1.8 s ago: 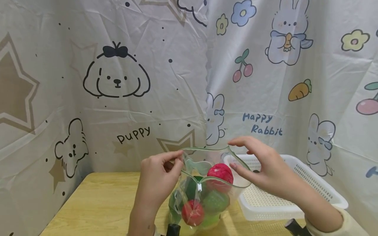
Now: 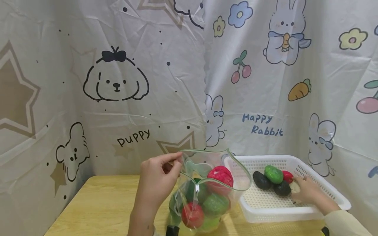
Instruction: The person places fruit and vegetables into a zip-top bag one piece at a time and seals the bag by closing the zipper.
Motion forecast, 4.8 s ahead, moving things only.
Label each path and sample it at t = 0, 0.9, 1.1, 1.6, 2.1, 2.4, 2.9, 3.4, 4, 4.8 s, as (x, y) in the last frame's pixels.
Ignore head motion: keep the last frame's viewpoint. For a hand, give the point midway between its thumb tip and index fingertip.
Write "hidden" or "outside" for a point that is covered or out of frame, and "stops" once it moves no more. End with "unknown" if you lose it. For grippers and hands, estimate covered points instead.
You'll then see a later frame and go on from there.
cream-colored vegetable: (296, 189) (294, 190) (294, 188) (285, 177) (271, 161) (260, 142) (220, 152) (206, 163) (202, 195) (202, 195)
right hand: (283, 184) (282, 187) (281, 183) (275, 175) (262, 159) (250, 145) (212, 153) (200, 160) (214, 150) (253, 151)

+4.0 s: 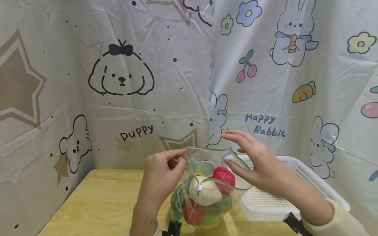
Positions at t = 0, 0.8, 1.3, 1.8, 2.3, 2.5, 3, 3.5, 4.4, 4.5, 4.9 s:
bumpy green avocado: (273, 174) (273, 174) (274, 174) (271, 171) (268, 167) (267, 161) (262, 151) (249, 128) (215, 157) (212, 161) (212, 172)
right hand: (219, 147) (255, 151) (258, 165) unknown

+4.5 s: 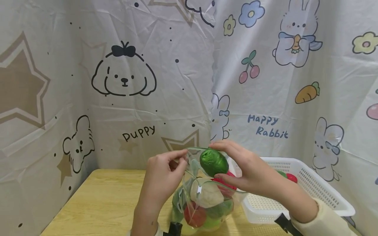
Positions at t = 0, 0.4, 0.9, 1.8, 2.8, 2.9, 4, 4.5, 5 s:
bumpy green avocado: (214, 163) (216, 173) stops
black avocado: (283, 191) (283, 191) (283, 191) (283, 191) (283, 191) (283, 191) (283, 191) (280, 191) (277, 196)
left hand: (183, 154) (182, 153) (203, 183) (189, 167) (185, 157) (185, 151) (183, 148) stops
right hand: (209, 159) (230, 164) (235, 166) (233, 158) (234, 169) (238, 165) (276, 164) (269, 188) (271, 196)

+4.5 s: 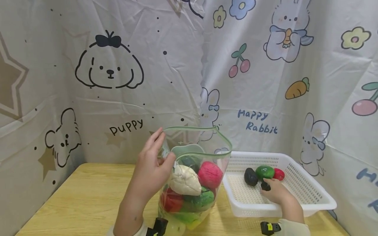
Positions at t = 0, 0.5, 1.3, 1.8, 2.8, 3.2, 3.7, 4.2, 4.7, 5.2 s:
clear zip-top bag: (192, 180) (192, 180) (192, 180) (192, 180) (200, 185) (196, 184) (192, 182) (184, 179) (183, 177) (183, 170)
black avocado: (266, 186) (263, 190) (263, 193) (261, 160) (225, 141) (187, 166) stops
left hand: (166, 141) (166, 141) (166, 141) (166, 142) (177, 147) (170, 140) (166, 136) (157, 138) (153, 138) (152, 138)
right hand: (256, 183) (257, 190) (252, 189) (251, 157) (223, 147) (230, 147) (250, 143) (256, 145) (235, 143) (233, 164)

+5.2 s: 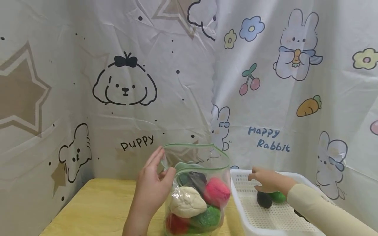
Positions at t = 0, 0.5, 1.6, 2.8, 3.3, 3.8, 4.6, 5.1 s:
black avocado: (264, 199) (261, 197) (260, 183) (221, 144) (205, 170) stops
left hand: (166, 156) (165, 157) (165, 157) (173, 162) (171, 163) stops
right hand: (245, 184) (248, 195) (248, 183) (212, 150) (209, 152) (216, 148) (242, 154) (259, 178)

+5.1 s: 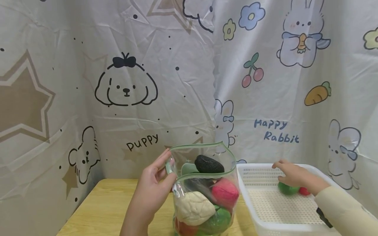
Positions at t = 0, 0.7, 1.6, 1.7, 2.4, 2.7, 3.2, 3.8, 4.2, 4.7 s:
glossy green lime: (288, 187) (286, 189) (278, 190) (278, 186) (236, 124) (212, 135) (202, 147) (203, 148) (205, 148) (210, 181)
right hand: (267, 172) (272, 186) (264, 188) (263, 184) (231, 123) (211, 134) (200, 146) (199, 148) (199, 149) (204, 147)

